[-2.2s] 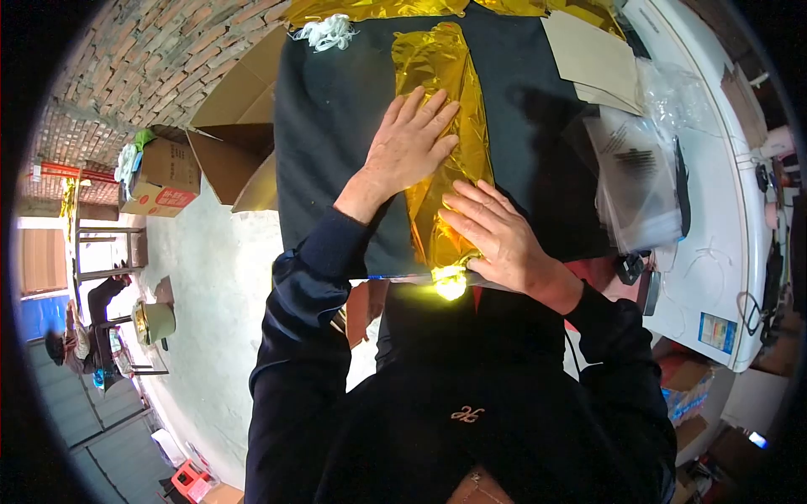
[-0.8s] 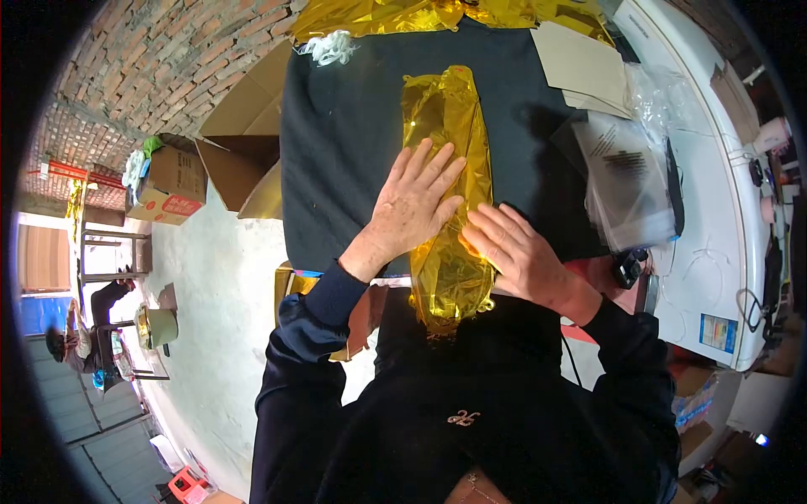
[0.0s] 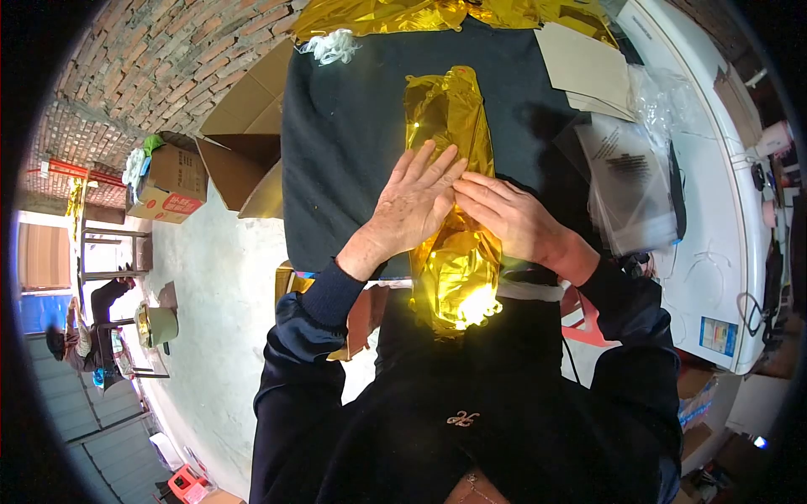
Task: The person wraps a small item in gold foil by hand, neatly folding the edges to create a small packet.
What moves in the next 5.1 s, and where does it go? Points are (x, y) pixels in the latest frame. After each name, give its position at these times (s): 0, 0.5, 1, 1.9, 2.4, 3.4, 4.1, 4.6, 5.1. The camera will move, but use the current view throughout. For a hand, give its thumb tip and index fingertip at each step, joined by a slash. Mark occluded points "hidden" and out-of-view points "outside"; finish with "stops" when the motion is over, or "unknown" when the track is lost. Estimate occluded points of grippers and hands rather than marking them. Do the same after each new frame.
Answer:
flat gold foil balloon with red dot: (453, 197) (454, 195) (455, 195) (452, 195) (465, 170) (450, 112) stops
left hand: (455, 194)/(463, 159) (446, 191)/(452, 150) (431, 197)/(448, 149) (409, 212)/(428, 191) (416, 182)/(423, 171) (419, 159)/(408, 142) (414, 170)/(406, 168) stops
right hand: (481, 222)/(460, 195) (480, 226)/(457, 195) (479, 227)/(457, 199) (477, 223)/(459, 196) (489, 196)/(472, 177) (471, 121)/(463, 135) (471, 122)/(466, 134) (472, 133)/(463, 134) (478, 141)/(494, 143)

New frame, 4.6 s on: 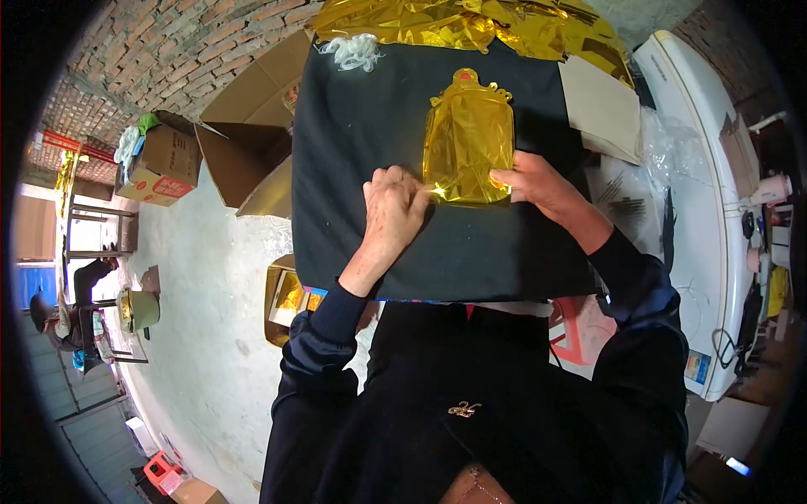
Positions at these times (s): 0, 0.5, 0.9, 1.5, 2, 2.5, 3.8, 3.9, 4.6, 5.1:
flat gold foil balloon with red dot: (468, 144) (469, 147) (468, 145) (465, 144) (460, 140) (462, 139) (455, 136) stops
left hand: (427, 191)/(420, 193) (434, 192)/(423, 190) (428, 200)/(420, 192) (424, 194)/(420, 194) (423, 191)/(416, 189) (423, 201)/(418, 187) (420, 193)/(413, 190) (422, 193)/(414, 189) (421, 155)/(409, 160) (419, 161)/(409, 162)
right hand: (492, 169)/(481, 166) (497, 178)/(511, 181) (496, 176)/(502, 177) (504, 200)/(511, 202) (499, 192)/(509, 205) (501, 191)/(509, 204) (495, 193)/(503, 204) stops

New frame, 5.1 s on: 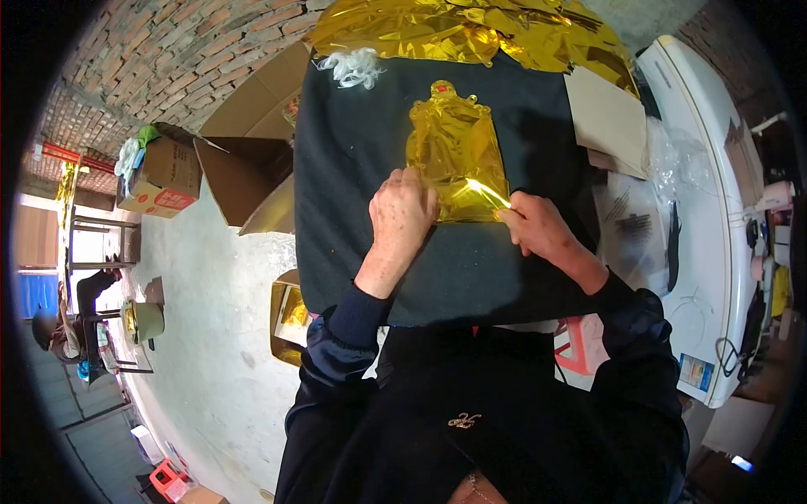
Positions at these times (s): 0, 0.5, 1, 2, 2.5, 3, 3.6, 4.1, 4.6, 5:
flat gold foil balloon with red dot: (455, 157) (457, 154) (455, 150) (462, 150) (466, 145) (464, 144) (464, 145) (466, 145) (458, 144) (454, 147)
left hand: (425, 185)/(414, 186) (446, 186)/(436, 163) (493, 215)/(486, 165) (493, 210)/(483, 160) (494, 211)/(487, 162) (495, 213)/(490, 170) unknown
right hand: (500, 213)/(513, 223) (499, 212)/(514, 222) (499, 210)/(512, 224) (524, 202)/(514, 185) (525, 206)/(519, 197) (521, 209)/(520, 202) (519, 214)/(516, 204) (528, 215)/(518, 201) (512, 220)/(504, 202) (496, 229)/(496, 218)

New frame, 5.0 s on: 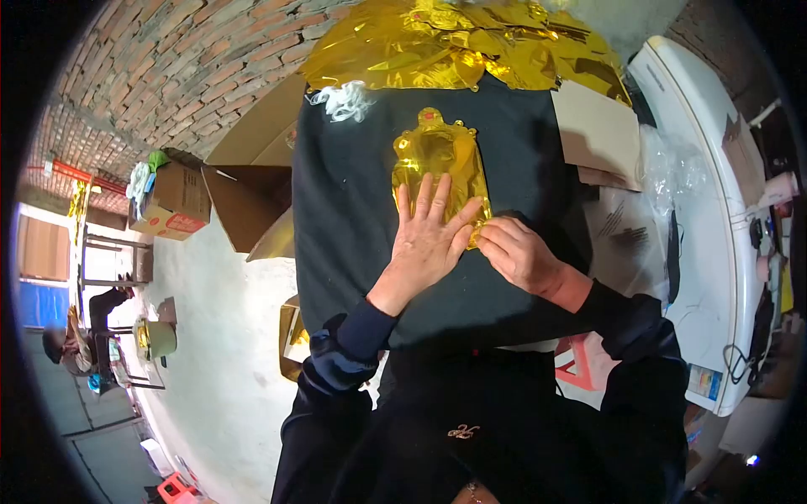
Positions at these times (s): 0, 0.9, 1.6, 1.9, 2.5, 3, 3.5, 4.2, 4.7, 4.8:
flat gold foil balloon with red dot: (440, 176) (440, 186) (440, 185) (442, 181) (437, 183) (437, 222) (430, 219) stops
left hand: (469, 229)/(479, 198) (407, 207)/(377, 188) (435, 216)/(433, 210) (443, 212)/(441, 200) (430, 214)/(420, 194) (395, 245)/(406, 213) (454, 255)/(425, 201) (464, 264)/(428, 209) (463, 262)/(418, 208) (460, 260)/(413, 209)
right hand: (484, 254)/(483, 243) (480, 251)/(484, 253) (478, 251)/(483, 249) (481, 250)/(483, 246) (481, 221)/(481, 214) (495, 203)/(494, 184) (491, 223)/(488, 200) (489, 195)/(485, 170) (461, 192)/(469, 188) (450, 191)/(458, 188)

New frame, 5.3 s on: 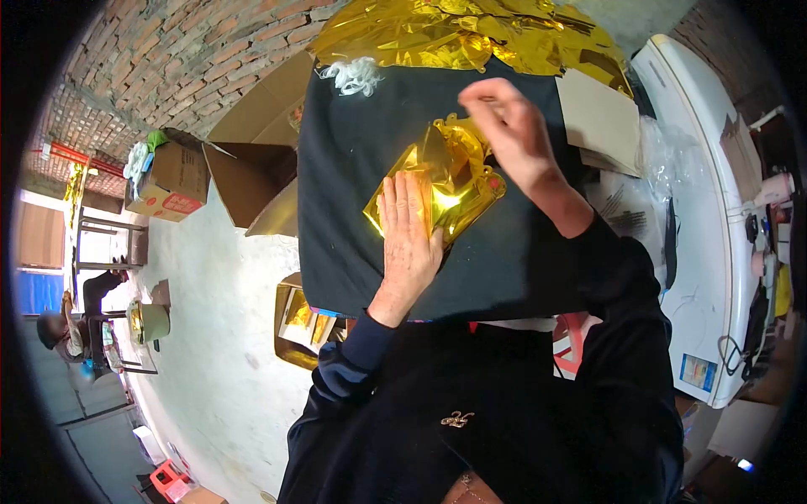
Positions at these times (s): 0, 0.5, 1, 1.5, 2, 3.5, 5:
flat gold foil balloon with red dot: (441, 180) (436, 176) (409, 182) (413, 185) (412, 187) (406, 186) (399, 185)
left hand: (435, 229)/(413, 175) (435, 222)/(409, 174) (415, 228)/(409, 202) (408, 232)/(406, 202) (417, 226)/(412, 206) (415, 226)/(408, 207) unknown
right hand: (468, 101)/(466, 96) (454, 182)/(439, 169) (451, 187)/(431, 174) (452, 150)/(440, 129) (444, 155)/(431, 144) (452, 174)/(447, 172) (453, 211)/(446, 204)

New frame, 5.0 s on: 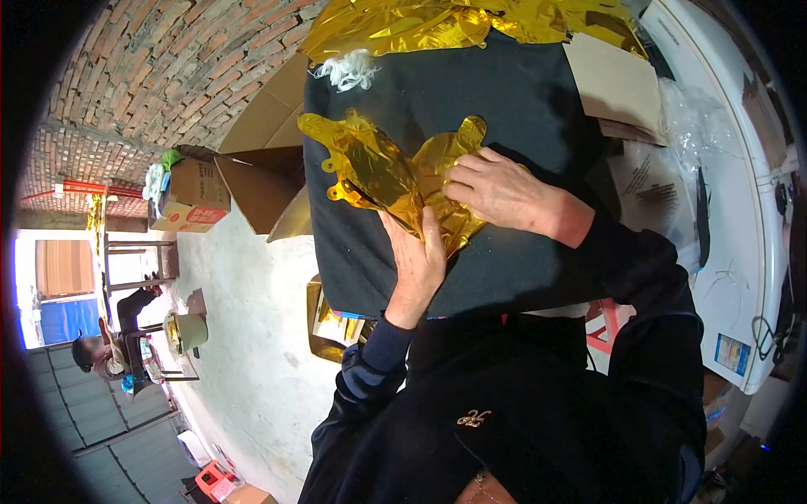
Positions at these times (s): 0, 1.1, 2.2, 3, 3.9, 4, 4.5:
flat gold foil balloon with red dot: (406, 179) (424, 167) (476, 179) (475, 178) (481, 185) stops
right hand: (467, 200)/(458, 194) (435, 218)/(427, 208) (476, 238)/(471, 201) (496, 201)/(492, 197) (506, 195)/(504, 184) (507, 195)/(507, 183) (514, 198)/(514, 182)

